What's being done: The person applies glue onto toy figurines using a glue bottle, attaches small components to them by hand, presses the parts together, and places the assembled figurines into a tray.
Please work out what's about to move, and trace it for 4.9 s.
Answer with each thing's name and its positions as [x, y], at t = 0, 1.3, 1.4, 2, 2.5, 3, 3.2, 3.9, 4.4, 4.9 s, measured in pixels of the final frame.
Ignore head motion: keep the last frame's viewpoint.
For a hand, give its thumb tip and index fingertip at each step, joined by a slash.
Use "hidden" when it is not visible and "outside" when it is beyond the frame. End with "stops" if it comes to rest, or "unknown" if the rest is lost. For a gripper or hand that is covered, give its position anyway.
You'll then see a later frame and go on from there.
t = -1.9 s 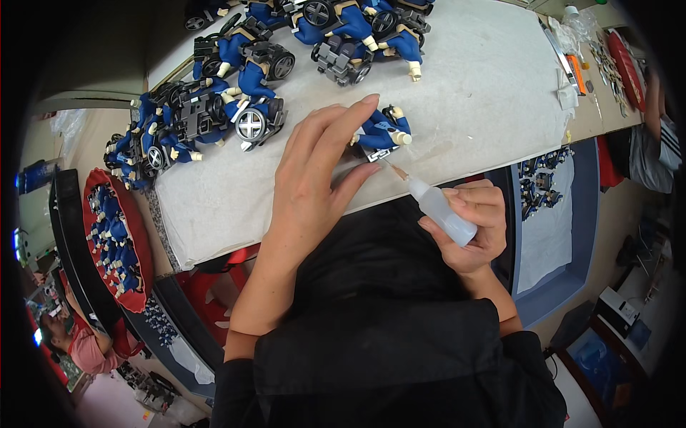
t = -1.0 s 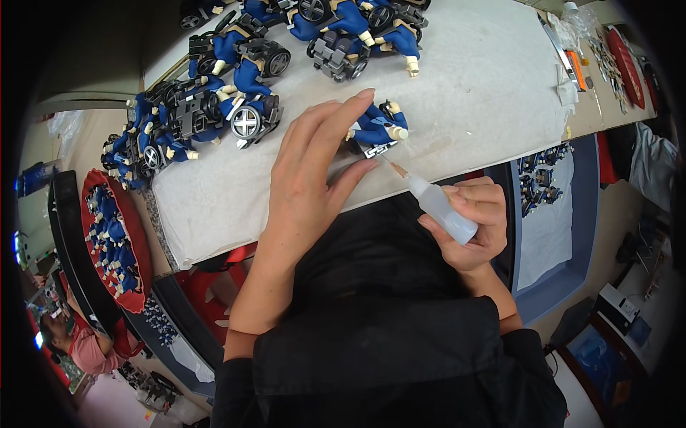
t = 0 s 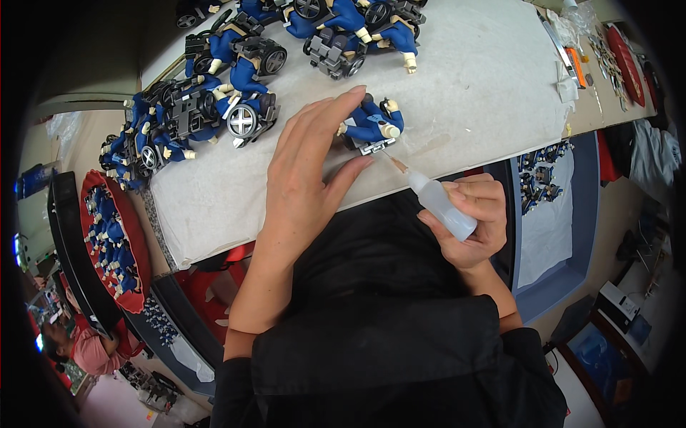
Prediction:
translucent glue bottle: hidden [443, 204] [442, 204] [556, 81] hidden hidden hidden [549, 77] stops
gray and tan backrest piece: hidden hidden hidden hidden hidden hidden outside [393, 146] [387, 145] [387, 145]

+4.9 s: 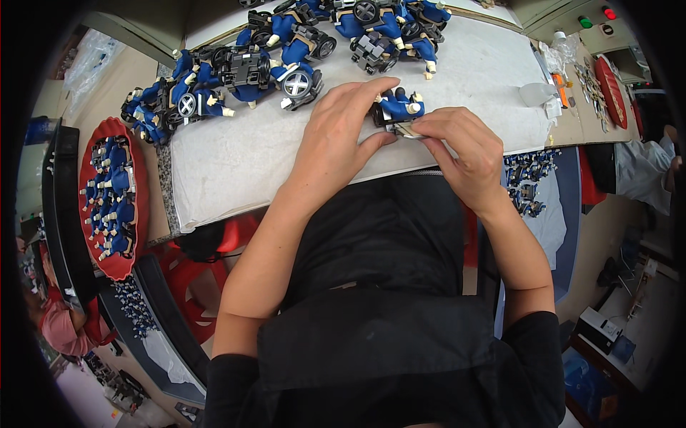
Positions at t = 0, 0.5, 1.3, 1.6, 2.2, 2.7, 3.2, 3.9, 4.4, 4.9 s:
blue wheelchair figurine: [398, 110] [399, 110] [399, 107] [401, 113] [394, 107] [423, 144] [423, 155] [415, 169] [419, 211] [417, 245]
gray and tan backrest piece: [407, 131] [407, 130] [409, 126] [409, 131] [401, 125] [412, 134] [414, 144] [428, 168] [434, 206] [429, 239]
left hand: [390, 138]/[395, 85] [388, 138]/[396, 83] [398, 130]/[395, 88] [399, 134]/[395, 101] [389, 129]/[388, 98] [421, 140]/[415, 103] [414, 142]/[422, 116] [411, 208]/[407, 135] [407, 244]/[430, 172] [391, 280]/[436, 235]
right hand: [423, 136]/[422, 127] [424, 136]/[421, 126] [426, 134]/[424, 123] [424, 137]/[423, 127] [419, 131]/[418, 122] [420, 167]/[431, 110] [416, 168]/[431, 116] [421, 216]/[451, 141] [424, 226]/[424, 202] [415, 271]/[432, 236]

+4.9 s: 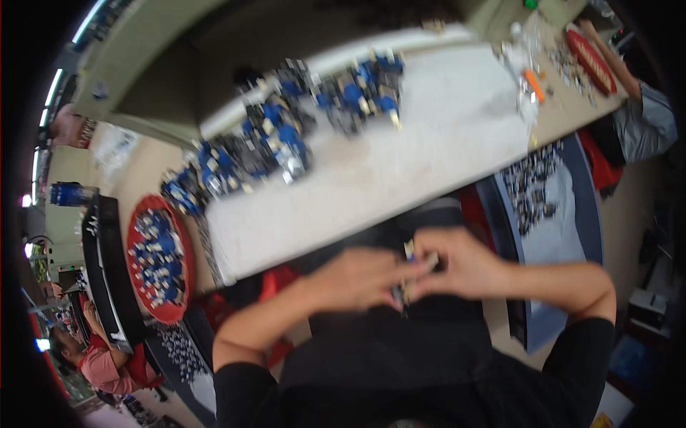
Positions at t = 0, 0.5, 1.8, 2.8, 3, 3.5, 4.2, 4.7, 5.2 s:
blue wheelchair figurine: [413, 274] [421, 321] [420, 298] [414, 259] [411, 261] [413, 266] [415, 256] [475, 256] [550, 211]
gray and tan backrest piece: [422, 267] hidden hidden [424, 255] [421, 260] [425, 266] [423, 253] [485, 258] hidden
left hand: [398, 305]/[426, 263] [412, 357]/[443, 324] [402, 329]/[413, 275] [407, 281]/[418, 233] [407, 287]/[418, 237] [406, 290]/[422, 248] [404, 281]/[416, 241] [436, 302]/[459, 260] [344, 257]/[344, 230]
right hand: [413, 295]/[424, 265] [419, 348]/[429, 319] [415, 321]/[417, 302] [412, 266]/[415, 257] [413, 271]/[414, 256] [421, 276]/[423, 252] [412, 264]/[415, 258] [470, 270]/[481, 251] [551, 197]/[563, 198]

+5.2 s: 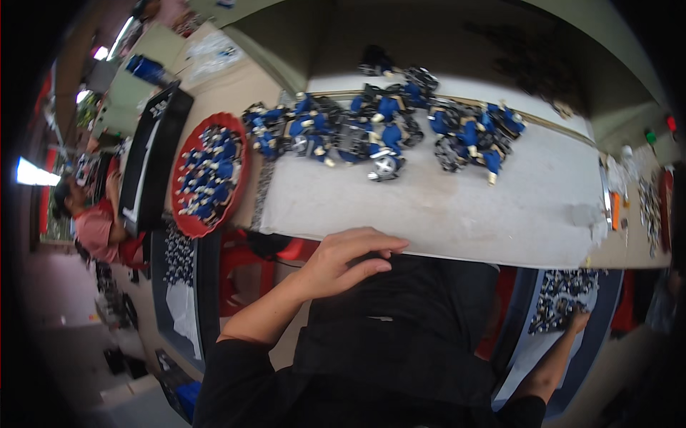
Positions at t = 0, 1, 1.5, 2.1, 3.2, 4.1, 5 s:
translucent glue bottle: [583, 215] [583, 215] [591, 215] [527, 297] [473, 286] stops
blue wheelchair figurine: [375, 61] [371, 46] [451, 212] [442, 214] [453, 216] stops
left hand: [385, 267]/[399, 242] [374, 68]/[371, 41] [450, 233]/[467, 203] [435, 233]/[438, 190] [435, 237]/[443, 199] [436, 237]/[446, 202] unknown
right hand: [577, 304]/[585, 311] [609, 248]/[615, 242] [582, 213]/[600, 205] [519, 302]/[541, 290] [452, 288]/[483, 283] stops

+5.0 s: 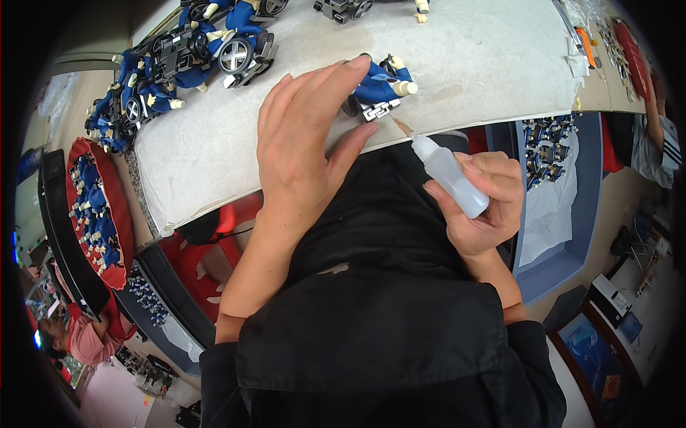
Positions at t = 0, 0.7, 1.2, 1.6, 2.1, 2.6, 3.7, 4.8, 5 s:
translucent glue bottle: [452, 177] [457, 183] [449, 179] [449, 180] [449, 181] [453, 178] [509, 183] [540, 40] [540, 40]
right hand: [420, 186]/[463, 168] [421, 193]/[469, 178] [416, 190]/[461, 173] [416, 193]/[460, 172] [413, 192]/[460, 174] [421, 187]/[466, 169] [470, 189]/[527, 177] unknown

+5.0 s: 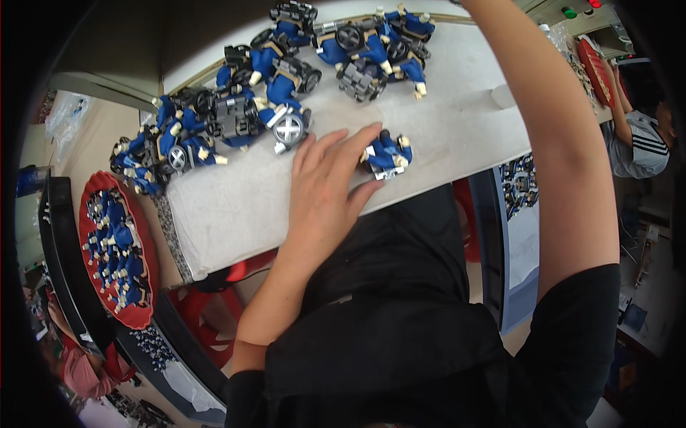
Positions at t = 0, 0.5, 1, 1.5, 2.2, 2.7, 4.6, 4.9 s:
blue wheelchair figurine: [386, 155] [387, 150] [390, 153] [390, 153] [388, 148] [384, 149] [572, 189] [571, 186]
gray and tan backrest piece: hidden [444, 162] [404, 170] [401, 170] [397, 168] hidden [573, 186] [571, 182]
white tissue: [542, 109] [542, 109] [542, 109] [542, 109] [542, 109] [542, 109] [566, 137] [578, 187]
left hand: [375, 183]/[377, 126] [376, 177]/[386, 118] [381, 175]/[392, 123] [381, 174]/[389, 119] [392, 165]/[384, 141] [390, 167]/[379, 136] [546, 134]/[554, 130] [554, 195]/[568, 199]
right hand: outside [460, 162]/[460, 150] [419, 172]/[416, 167] [415, 170]/[414, 166] [416, 168]/[411, 166] [418, 175]/[410, 164] [553, 186]/[584, 181] [553, 186]/[583, 178]

